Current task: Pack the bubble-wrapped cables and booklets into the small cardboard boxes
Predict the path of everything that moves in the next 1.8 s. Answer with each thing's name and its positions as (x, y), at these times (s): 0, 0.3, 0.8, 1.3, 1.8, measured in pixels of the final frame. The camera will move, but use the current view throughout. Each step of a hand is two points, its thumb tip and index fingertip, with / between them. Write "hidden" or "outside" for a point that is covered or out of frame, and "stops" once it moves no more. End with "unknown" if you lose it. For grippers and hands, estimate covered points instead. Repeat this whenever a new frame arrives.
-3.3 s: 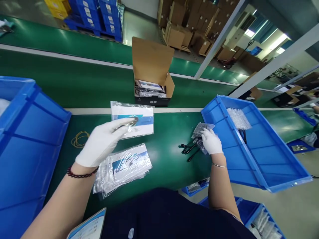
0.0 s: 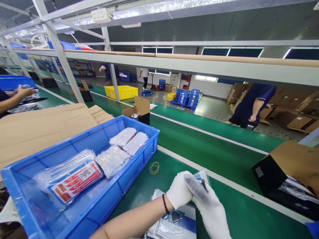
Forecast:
bubble-wrapped cable: (195, 187) (226, 183) (222, 186) (218, 188) (222, 189)
bagged blue and white booklet: (201, 179) (195, 173) (200, 176) (202, 180) (205, 176)
left hand: (197, 190)/(200, 191) (186, 175)/(192, 171) (191, 174)/(192, 176) (199, 179)/(192, 185) (203, 181)/(202, 177)
right hand: (194, 195)/(199, 183) (214, 189)/(213, 181) unknown

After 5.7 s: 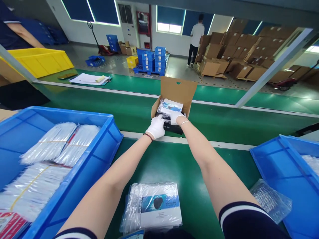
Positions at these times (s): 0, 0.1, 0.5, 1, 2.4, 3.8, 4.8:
bubble-wrapped cable: (168, 119) (170, 120) (181, 126) (181, 126) (181, 126) hidden hidden
bubble-wrapped cable: (270, 200) (270, 200) (270, 200) (270, 200) (268, 196) (188, 163) (163, 137)
bagged blue and white booklet: (159, 205) (159, 205) (159, 205) (159, 205) (174, 162) (190, 190) (183, 150)
bagged blue and white booklet: hidden hidden hidden hidden (185, 194) (173, 211) (173, 211)
left hand: (161, 131)/(163, 124) (163, 130)/(166, 122) (169, 130)/(174, 120) (151, 154)/(153, 144) (172, 167)/(173, 158) (189, 177)/(186, 172) (162, 147)/(162, 139)
right hand: (169, 124)/(166, 115) (173, 125)/(171, 119) (180, 123)/(184, 116) (181, 135)/(181, 134) (268, 204)/(258, 192) (188, 178)/(191, 166) (181, 194)/(176, 181)

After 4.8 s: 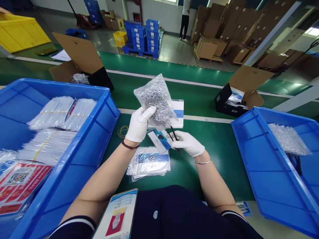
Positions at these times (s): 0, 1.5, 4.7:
bubble-wrapped cable: (156, 101) (179, 134) hidden
bagged blue and white booklet: (172, 114) hidden (228, 92)
right hand: (170, 144)/(167, 138) (174, 141)/(177, 132) unknown

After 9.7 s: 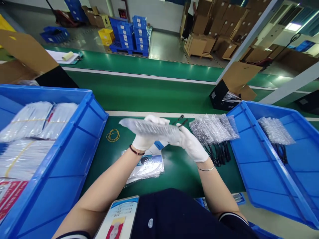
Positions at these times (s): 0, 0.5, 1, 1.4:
bagged blue and white booklet: (159, 144) (159, 144) (153, 141) (153, 117)
bubble-wrapped cable: (151, 129) (184, 139) (174, 135) (171, 133)
left hand: (155, 118)/(157, 124) (169, 143)/(176, 139) (147, 133)/(145, 132) (140, 114)/(139, 114)
right hand: (187, 140)/(175, 125) (170, 146)/(176, 133) (181, 138)/(192, 121) (178, 137)/(178, 129)

